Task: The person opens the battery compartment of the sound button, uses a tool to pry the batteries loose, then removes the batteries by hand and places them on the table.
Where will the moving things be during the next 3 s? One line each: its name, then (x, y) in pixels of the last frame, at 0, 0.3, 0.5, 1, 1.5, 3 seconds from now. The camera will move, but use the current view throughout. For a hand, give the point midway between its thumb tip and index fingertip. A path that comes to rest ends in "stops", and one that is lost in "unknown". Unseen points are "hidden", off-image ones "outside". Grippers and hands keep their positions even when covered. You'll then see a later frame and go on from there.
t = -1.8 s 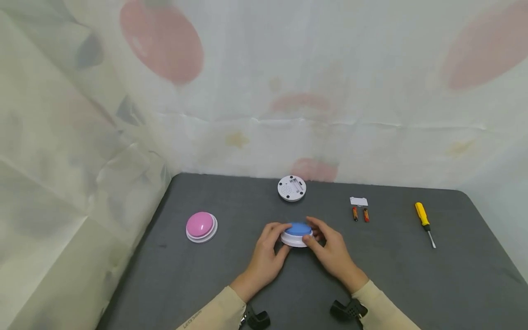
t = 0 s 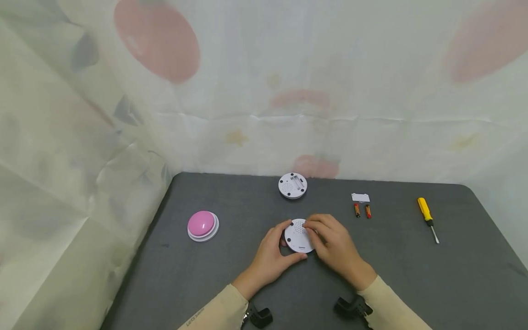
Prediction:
right hand: (300, 231) (297, 244) (298, 246) (298, 252) (297, 252) unknown

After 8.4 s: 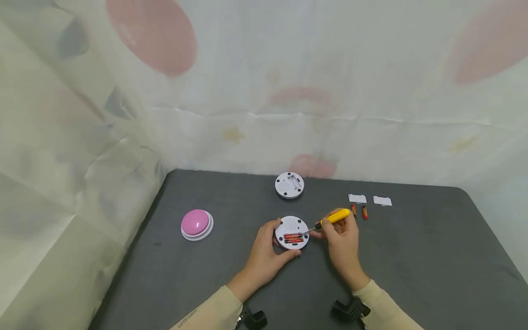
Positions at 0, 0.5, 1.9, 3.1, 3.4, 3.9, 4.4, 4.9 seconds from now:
yellow-handled screwdriver: (328, 220) (332, 220) (339, 219) (329, 223) (330, 224) (331, 224) (334, 224) hidden
red and black battery: (294, 240) (294, 240) (296, 239) (294, 226) stops
left hand: (285, 236) (284, 235) (286, 239) (292, 247) stops
right hand: (321, 218) (325, 217) (335, 214) (321, 220) (322, 221) (324, 221) (326, 219) unknown

